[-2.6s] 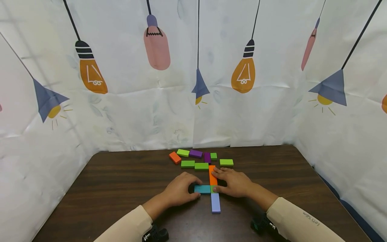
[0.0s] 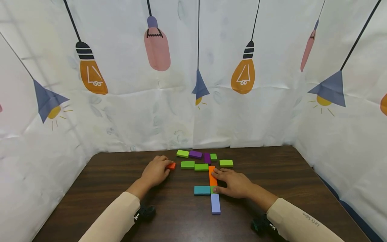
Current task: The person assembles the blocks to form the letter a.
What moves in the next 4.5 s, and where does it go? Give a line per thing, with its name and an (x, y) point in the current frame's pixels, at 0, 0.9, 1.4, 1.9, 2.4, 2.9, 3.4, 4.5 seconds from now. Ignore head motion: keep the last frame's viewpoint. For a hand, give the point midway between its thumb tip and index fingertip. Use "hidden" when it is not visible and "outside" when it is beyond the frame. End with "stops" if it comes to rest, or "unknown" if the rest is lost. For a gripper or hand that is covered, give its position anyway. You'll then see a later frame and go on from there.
red-orange rectangular block: (171, 165) (172, 176) (179, 183) (184, 189) stops
left hand: (165, 168) (168, 177) (175, 185) (181, 192) (183, 194) (184, 194) (185, 187) (177, 160)

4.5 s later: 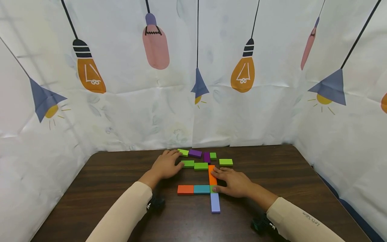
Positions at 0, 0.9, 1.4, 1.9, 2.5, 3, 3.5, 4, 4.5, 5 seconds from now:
lime green rectangular block: (183, 153) (175, 156) (173, 161) (170, 164) (170, 173) (170, 182) (172, 192) (173, 198) stops
left hand: (176, 159) (169, 161) (168, 165) (164, 167) (165, 177) (165, 187) (166, 197) (167, 204) (168, 206) (169, 207)

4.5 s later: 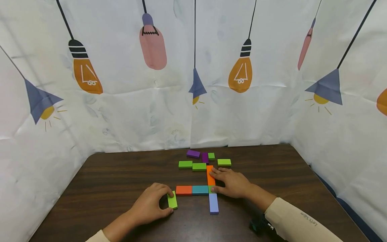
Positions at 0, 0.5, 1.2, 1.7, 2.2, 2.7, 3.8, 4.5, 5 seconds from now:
purple rectangular block: (193, 154) (193, 154) (193, 154) (193, 154) (194, 154) (190, 153) (172, 157) (169, 164) (168, 169)
left hand: (166, 207) (167, 208) (172, 177) (183, 165) (189, 162) (188, 161) (165, 163) (163, 168) (160, 173)

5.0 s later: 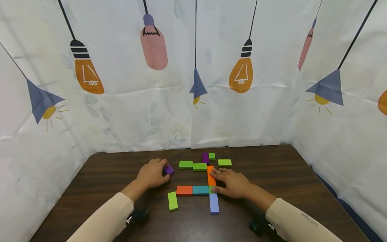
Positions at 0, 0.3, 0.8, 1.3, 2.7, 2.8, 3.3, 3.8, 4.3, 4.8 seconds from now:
purple rectangular block: (169, 169) (168, 173) (171, 178) (175, 189) (182, 216) (182, 217) (182, 222) (183, 219) stops
left hand: (161, 173) (160, 177) (164, 184) (168, 196) (175, 225) (175, 226) (174, 229) (171, 223) (173, 219) (171, 219)

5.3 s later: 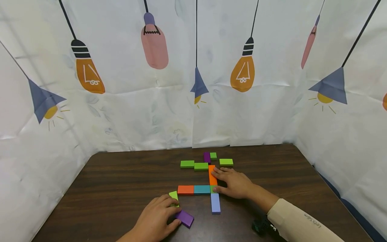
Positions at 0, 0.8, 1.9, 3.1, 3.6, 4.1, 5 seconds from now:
lime green rectangular block: (226, 162) (226, 162) (226, 165) (204, 201) (202, 213) (202, 218) (202, 219)
right hand: (207, 182) (217, 165) (225, 170) (204, 205) (203, 217) (202, 223) (202, 226)

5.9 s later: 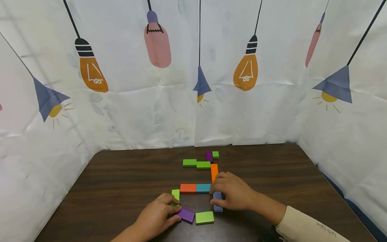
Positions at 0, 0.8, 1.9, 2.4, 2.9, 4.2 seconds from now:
small green square block: (215, 155) (216, 155) (223, 156) (225, 158) (224, 167) (221, 192)
right hand: (205, 202) (212, 157) (220, 159) (222, 162) (222, 171) (220, 199)

